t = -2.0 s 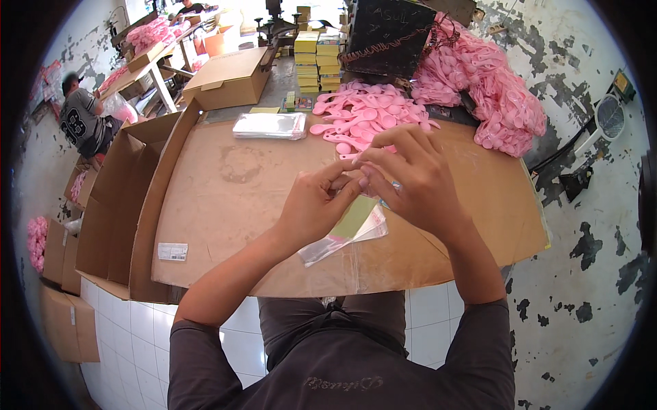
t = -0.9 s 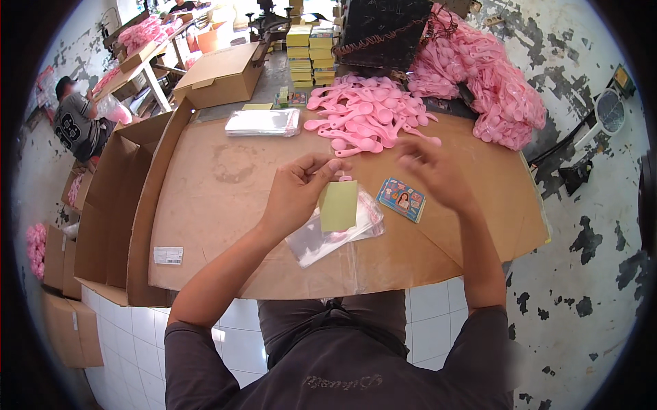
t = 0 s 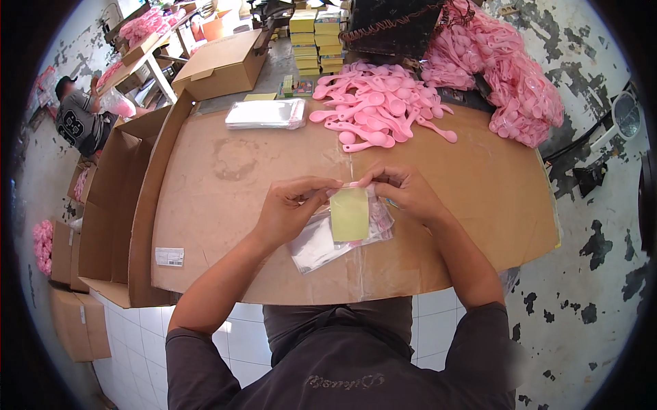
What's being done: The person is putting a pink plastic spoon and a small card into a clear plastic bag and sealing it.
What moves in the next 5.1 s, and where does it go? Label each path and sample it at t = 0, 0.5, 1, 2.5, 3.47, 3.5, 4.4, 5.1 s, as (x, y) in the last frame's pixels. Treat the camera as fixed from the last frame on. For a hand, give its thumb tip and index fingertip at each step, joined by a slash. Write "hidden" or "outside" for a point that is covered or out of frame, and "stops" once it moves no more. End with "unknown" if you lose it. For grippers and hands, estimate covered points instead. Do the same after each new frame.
clear bag with card and pink spoon: (350, 214) (349, 215) (314, 210) hidden hidden hidden hidden hidden
clear plastic bag: hidden hidden hidden (334, 186) (347, 215) (347, 215) (340, 220) (344, 231)
blue picture card with yellow-green back: (412, 214) (412, 214) (412, 214) (383, 208) (387, 200) (386, 201) (341, 226) (341, 229)
pink plastic spoon: (438, 130) (438, 130) (438, 130) (438, 130) (438, 130) (438, 130) (431, 129) (375, 168)
left hand: (329, 195)/(336, 185) (330, 189)/(335, 182) (292, 205)/(296, 193) (332, 182)/(333, 167) (353, 209)/(354, 180) (353, 210)/(355, 180) (347, 193)/(350, 178) (355, 201)/(360, 185)
right hand: (370, 187)/(360, 185) (366, 197)/(358, 182) (381, 199)/(372, 176) (386, 208)/(380, 199) (387, 193)/(383, 170) (385, 196)/(381, 173) (435, 138)/(436, 128) (388, 153)/(390, 124)

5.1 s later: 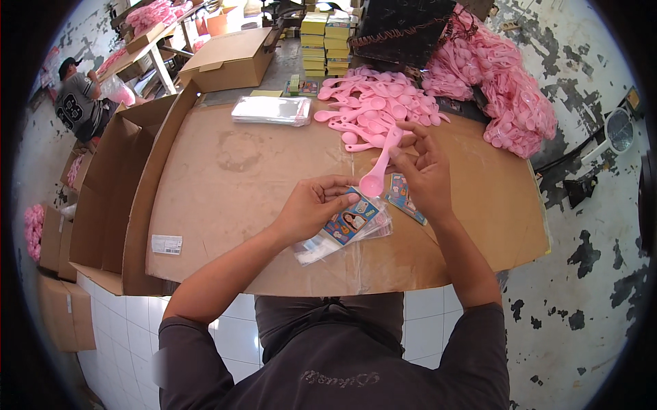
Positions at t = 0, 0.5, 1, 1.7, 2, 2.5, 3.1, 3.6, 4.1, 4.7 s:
clear plastic bag: (344, 225) (336, 227) (366, 184) (349, 218) (346, 216) (340, 205) (340, 216) (349, 209) (347, 210) (343, 204)
blue picture card with yellow-green back: (349, 217) (331, 238) (337, 233) (348, 223) (346, 218) (340, 208) (340, 219) (349, 211) (347, 213) (343, 206)
pink plastic spoon: (381, 164) (338, 216) (363, 197) (368, 208) (363, 204) (349, 183) (346, 190) (361, 180) (368, 186) (362, 181)
left hand: (356, 196)/(361, 183) (353, 190)/(362, 180) (349, 190)/(353, 149) (358, 185)/(356, 150) (353, 187)/(356, 162) (335, 168)/(337, 164) (335, 181)/(336, 176) (334, 184)/(337, 175) (322, 188)/(332, 179) (328, 177)/(331, 164)
right hand: (391, 152)/(394, 126) (390, 172)/(378, 159) (383, 155)/(377, 148) (364, 162)/(365, 149) (397, 137)/(404, 133) (478, 148)/(480, 133) (353, 191)/(351, 183) (366, 180)/(363, 176) (373, 187)/(365, 182) (361, 200)/(355, 177)

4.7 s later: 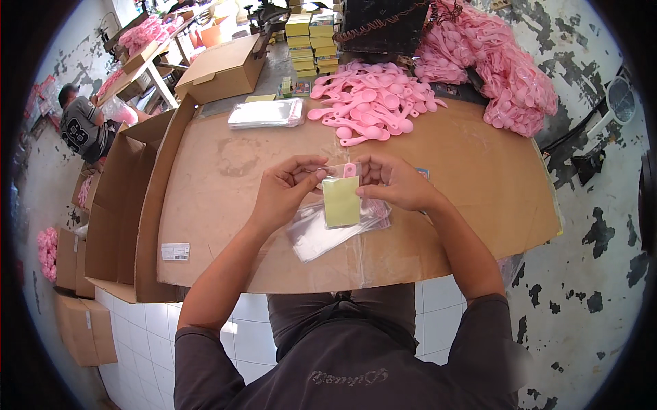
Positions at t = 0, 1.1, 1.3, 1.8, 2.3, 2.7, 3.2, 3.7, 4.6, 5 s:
clear plastic bag: hidden (336, 206) (333, 209) (331, 183) (334, 197) (333, 198) (334, 196) (334, 196) stops
blue picture card with yellow-green back: hidden (407, 176) (396, 191) (390, 168) (366, 172) (366, 152) (357, 150) (358, 160) (325, 197) (321, 196)
left hand: (323, 174)/(326, 160) (338, 199)/(334, 184) (339, 196)/(335, 188) (334, 181)/(340, 180) (341, 186)/(346, 186) (341, 183)/(347, 186) (342, 186)/(348, 189) (341, 186)/(347, 189) (336, 180)/(339, 179) (333, 177)/(337, 174)
right hand: (358, 194)/(350, 171) (415, 176)/(413, 165) (407, 185)/(403, 174) (401, 173)/(397, 158) (388, 165)/(376, 151) (390, 152)/(382, 132) (384, 149)/(373, 131) (384, 156)/(373, 140) (390, 127)/(387, 119) (409, 130)/(405, 121)

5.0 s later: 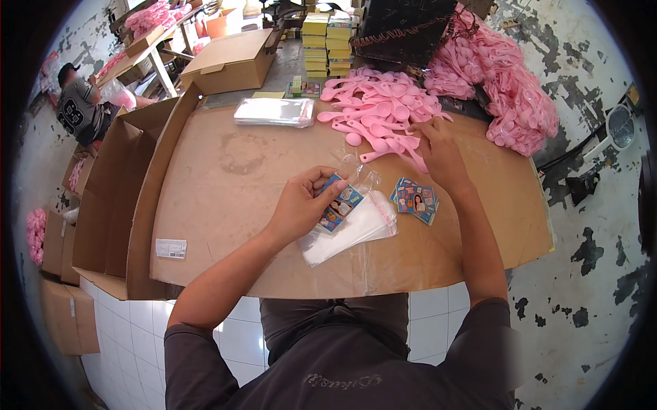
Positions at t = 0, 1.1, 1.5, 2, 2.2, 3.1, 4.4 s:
clear plastic bag: (337, 203) (340, 220) (341, 229) (383, 188) (369, 174) (345, 223) (354, 208)
blue picture card with yellow-green back: (338, 203) (340, 219) (341, 238) (380, 196) (368, 181) (345, 225) (354, 209)
pink plastic spoon: (414, 154) (373, 192) (346, 226) (386, 183) (371, 174) hidden (358, 184)
left hand: (343, 183)/(346, 181) (351, 196)/(354, 190) (356, 206)/(366, 200) (353, 194)/(355, 156) (370, 198)/(369, 155) (360, 198)/(362, 175) (335, 188)/(340, 180)
right hand: (417, 142)/(414, 133) (392, 189)/(382, 182) (382, 187)/(341, 164) (391, 166)/(389, 158) (391, 162)/(388, 155) (414, 152)/(418, 153) (371, 186)/(368, 181)

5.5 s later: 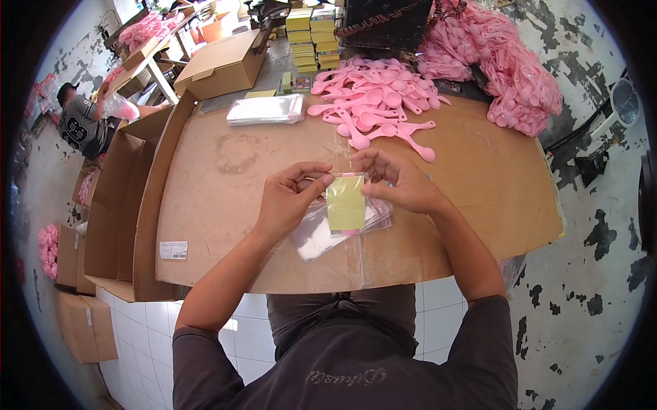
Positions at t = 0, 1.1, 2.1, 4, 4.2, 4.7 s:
clear plastic bag: hidden (341, 208) (338, 201) (331, 227) (349, 197) (334, 214)
blue picture card with yellow-green back: hidden (410, 181) (382, 173) (331, 226) (331, 224) (331, 218)
pink plastic spoon: hidden hidden hidden (331, 229) (347, 201) hidden
left hand: (329, 180)/(329, 169) (343, 202)/(337, 188) (346, 190)/(349, 192) (342, 188)/(355, 184) (336, 182)/(343, 149) (350, 183)/(353, 154)
right hand: (362, 192)/(354, 164) (418, 177)/(419, 167) (390, 171)/(386, 151) (364, 173)/(355, 167) (370, 162)/(367, 156) (359, 155)/(355, 139)

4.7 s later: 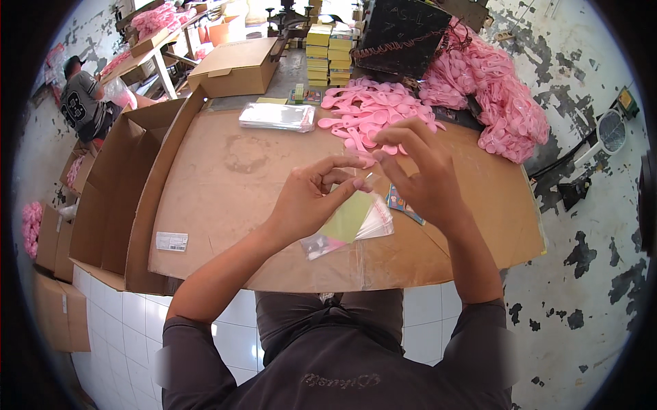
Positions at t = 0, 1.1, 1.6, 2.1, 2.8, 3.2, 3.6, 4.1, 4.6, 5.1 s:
clear plastic bag: (347, 215) (339, 196) (351, 199) (353, 210) (351, 211) (348, 207) (326, 193) hidden hidden hidden
blue picture card with yellow-green back: (348, 216) (339, 206) (352, 206) (353, 211) (351, 212) (348, 209) (326, 192) hidden hidden hidden
pink plastic spoon: hidden (349, 185) (360, 183) (361, 187) (360, 186) (356, 183) (333, 162) hidden hidden hidden
clear plastic bag: hidden hidden hidden hidden hidden hidden hidden (347, 221) (339, 220) (341, 202)
left hand: (362, 189)/(365, 165) (339, 175)/(342, 172) (339, 183)/(342, 177) (329, 191)/(338, 183) (335, 187)/(335, 179) (332, 186)/(332, 177) (306, 191)/(308, 184) (339, 209)/(337, 189) (345, 204)/(341, 198) (342, 194)/(340, 180)
right hand: (375, 164)/(374, 150) (462, 158)/(462, 146) (365, 184)/(360, 176) (372, 187)/(366, 185) (370, 192)/(365, 183) (365, 210)/(355, 181) (386, 193)/(378, 169) (413, 196)/(414, 186) (403, 206)/(395, 199) (401, 216)/(390, 210)

